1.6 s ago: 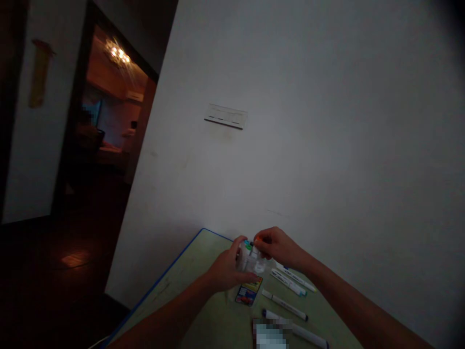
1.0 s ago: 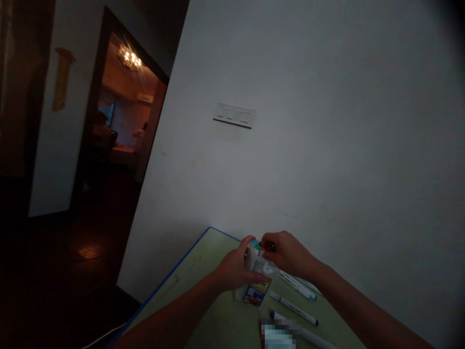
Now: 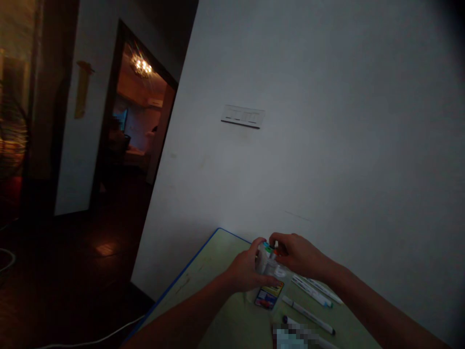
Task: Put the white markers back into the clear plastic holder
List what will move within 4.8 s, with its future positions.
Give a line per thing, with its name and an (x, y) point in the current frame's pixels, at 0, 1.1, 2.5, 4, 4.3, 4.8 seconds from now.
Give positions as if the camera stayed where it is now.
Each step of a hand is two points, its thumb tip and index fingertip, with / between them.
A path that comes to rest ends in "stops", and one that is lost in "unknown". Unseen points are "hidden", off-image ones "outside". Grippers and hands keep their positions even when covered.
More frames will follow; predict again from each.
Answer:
white marker with purple cap: (312, 335) (312, 335) (312, 335) (275, 269) stops
right hand: (280, 258)/(274, 252) (277, 257)/(274, 252) (313, 304)/(308, 300) (280, 249)/(278, 254) (282, 259)/(277, 259) (280, 258)/(279, 258)

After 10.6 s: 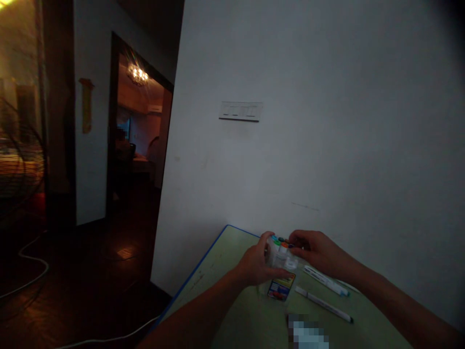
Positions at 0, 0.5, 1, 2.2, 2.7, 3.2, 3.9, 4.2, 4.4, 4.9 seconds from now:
white marker with light blue cap: hidden (338, 279) hidden (338, 259) (336, 283) (349, 287) (356, 280) (374, 275) (418, 262) (319, 239)
left hand: (292, 282)/(275, 236) (292, 283)/(275, 235) (293, 283)/(274, 235) (291, 282)/(275, 236) (291, 280)/(275, 236) (292, 280)/(275, 235) (292, 268)/(275, 233) stops
right hand: (291, 249)/(291, 251) (301, 231)/(301, 233) (316, 275)/(311, 276) (332, 257)/(333, 261) (334, 279)/(332, 280) (341, 280)/(335, 286) (332, 276)/(329, 269) (349, 270)/(340, 265) (369, 253)/(367, 250) (301, 236)/(298, 226)

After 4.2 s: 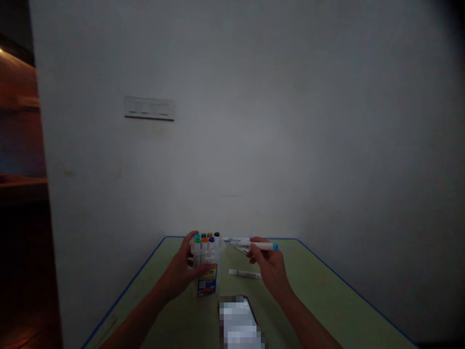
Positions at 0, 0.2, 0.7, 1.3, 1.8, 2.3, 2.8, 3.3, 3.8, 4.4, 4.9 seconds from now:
white marker with light blue cap: (256, 245) (266, 227) (220, 230) (213, 256) (212, 254) (211, 248) (209, 251) (204, 234) (207, 230) (206, 264) (207, 262)
right hand: (252, 245)/(250, 242) (258, 227)/(260, 224) (220, 230)/(217, 221) (217, 244)/(215, 238) (215, 243)/(215, 235) (209, 233)/(210, 231) (210, 233)/(209, 234) (213, 205)/(212, 208) (216, 202)/(215, 205) (211, 237)/(210, 240) (213, 240)/(209, 238)

